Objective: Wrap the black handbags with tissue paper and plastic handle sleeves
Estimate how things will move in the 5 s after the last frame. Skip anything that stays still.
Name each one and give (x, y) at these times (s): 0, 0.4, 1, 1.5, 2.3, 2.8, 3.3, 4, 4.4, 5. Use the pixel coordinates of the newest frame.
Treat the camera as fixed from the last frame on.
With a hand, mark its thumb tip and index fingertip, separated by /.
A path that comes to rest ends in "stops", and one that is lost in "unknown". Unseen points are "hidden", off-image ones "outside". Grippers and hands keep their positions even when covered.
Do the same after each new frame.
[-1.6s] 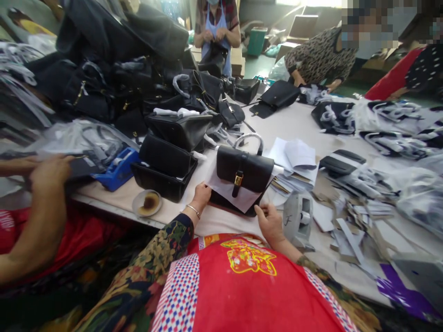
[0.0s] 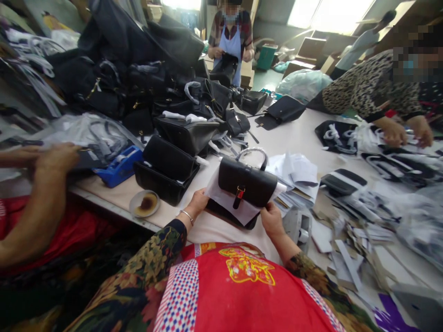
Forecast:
white tissue paper sheet: (233, 206) (235, 203) (239, 203) (238, 203) (238, 205) (239, 206) (240, 210) stops
white rolled padding tube: (280, 188) (282, 184) (283, 179) (284, 182) (284, 186) (284, 184) (285, 184) (285, 186) (285, 182) (283, 183)
right hand: (259, 205)/(259, 206) (267, 194)/(263, 197) (270, 191)/(266, 192) (269, 191)/(266, 195) (258, 207)/(259, 206) (269, 206)/(275, 202) (272, 204)/(273, 203) (275, 206)/(273, 207) (273, 204)/(272, 197) (269, 201)/(263, 203)

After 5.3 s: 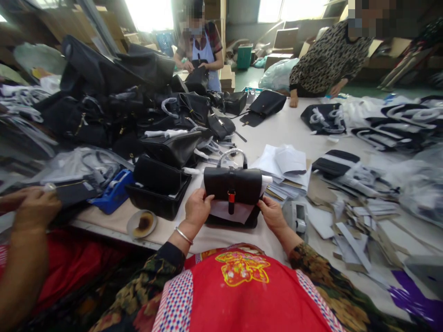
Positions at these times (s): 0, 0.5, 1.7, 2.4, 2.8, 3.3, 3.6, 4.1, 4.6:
black flap handbag with gold buckle: (232, 196) (233, 197) (235, 197) (233, 185) (227, 215) (230, 216) (231, 215) (226, 205) (228, 206)
white tissue paper sheet: (230, 211) (231, 213) (231, 212) (230, 191) (225, 206) (233, 210) (231, 209) (228, 200) (230, 197)
white rolled padding tube: (267, 180) (268, 178) (271, 180) hidden hidden hidden hidden (227, 168) (227, 168)
left hand: (211, 195)/(208, 198) (213, 196)/(209, 197) (213, 209)/(210, 202) (207, 190)/(206, 195) (201, 211)/(200, 216) (231, 222)/(230, 214) (233, 227)/(235, 211) (234, 226)/(235, 211) (208, 210)/(219, 205)
right hand: (256, 199)/(253, 201) (252, 213)/(253, 216) (246, 205)/(253, 205) (245, 191)/(250, 189) (246, 210)/(247, 207) (242, 210)/(235, 196) (233, 202)/(224, 199) (233, 161)/(230, 157) (245, 206)/(241, 211)

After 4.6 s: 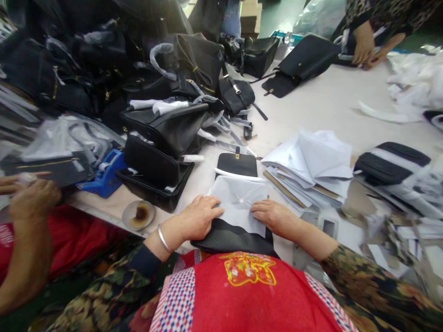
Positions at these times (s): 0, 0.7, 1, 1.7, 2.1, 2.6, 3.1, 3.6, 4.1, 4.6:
white rolled padding tube: (239, 176) (239, 176) (239, 176) (239, 176) (239, 176) (235, 160) (229, 178) (232, 181) (234, 181) (241, 180)
left hand: (211, 219)/(225, 213) (229, 233)/(228, 217) (244, 200)/(239, 194) (247, 206)/(245, 188) (248, 208)/(241, 185) (248, 207)/(241, 187) (247, 207)/(239, 186) (246, 208)/(236, 182) stops
right hand: (258, 217)/(251, 220) (252, 221)/(252, 224) (251, 222)/(251, 223) (242, 209)/(247, 208) (245, 194)/(247, 187) (247, 166)/(246, 162) (240, 182)/(239, 182) (243, 190)/(240, 184) (252, 225)/(242, 212) (267, 202)/(265, 206)

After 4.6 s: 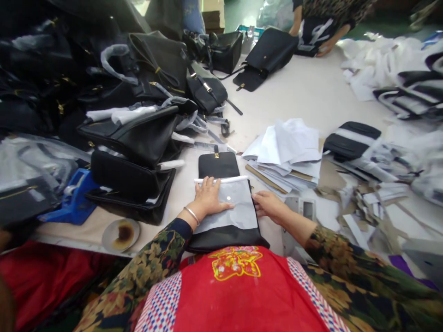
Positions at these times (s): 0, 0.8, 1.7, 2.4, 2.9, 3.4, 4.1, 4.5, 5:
white rolled padding tube: (222, 180) (231, 179) (229, 177) (225, 181) (223, 181) (223, 181) (215, 185) (218, 185) (217, 182)
left hand: (233, 207)/(220, 180) (233, 205)/(222, 179) (234, 205)/(223, 179) (237, 203)/(225, 180) (239, 205)/(224, 177) (240, 199)/(226, 178) (237, 203)/(225, 180) (236, 206)/(225, 181) (236, 207)/(224, 181)

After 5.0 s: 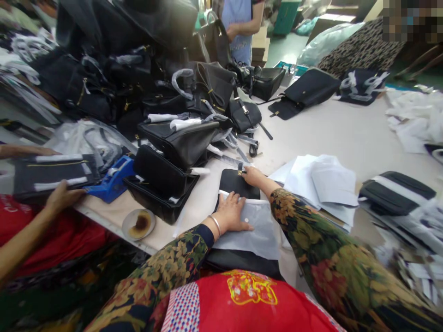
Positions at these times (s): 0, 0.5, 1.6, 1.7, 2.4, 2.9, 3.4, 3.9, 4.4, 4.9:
black flap handbag with gold buckle: (244, 235) (244, 235) (241, 238) (241, 239) (241, 237) (241, 212) (245, 239) (245, 236) stops
white tissue paper sheet: (247, 228) (247, 227) (243, 239) (243, 239) (239, 237) (243, 238) (248, 240) (249, 234) (252, 234) (254, 229)
left hand: (254, 229)/(246, 199) (254, 228)/(246, 199) (231, 223)/(232, 215) (231, 223)/(232, 215) (231, 216)/(233, 211) (242, 225)/(247, 214) (252, 223)/(248, 222) (249, 214)/(245, 217) (251, 220)/(246, 221) (249, 216)/(244, 218)
right hand: (242, 175)/(244, 171) (243, 186)/(248, 180) (254, 225)/(247, 220) (258, 226)/(249, 220) (252, 228)/(250, 229) (251, 230)/(247, 223) (259, 238)/(256, 237) (264, 236)/(260, 232) (266, 232)/(266, 224) (265, 233)/(267, 230)

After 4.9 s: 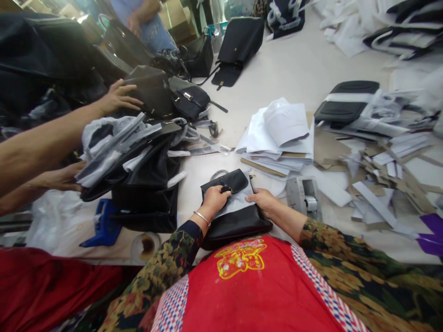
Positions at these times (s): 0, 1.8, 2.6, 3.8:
black flap handbag with gold buckle: (233, 209) (233, 213) (235, 212) (208, 213)
white tissue paper sheet: (236, 201) (240, 203) (241, 204) (205, 202)
left hand: (229, 192)/(226, 195) (234, 197)/(232, 197) (237, 219)/(236, 203) (158, 215)/(178, 205)

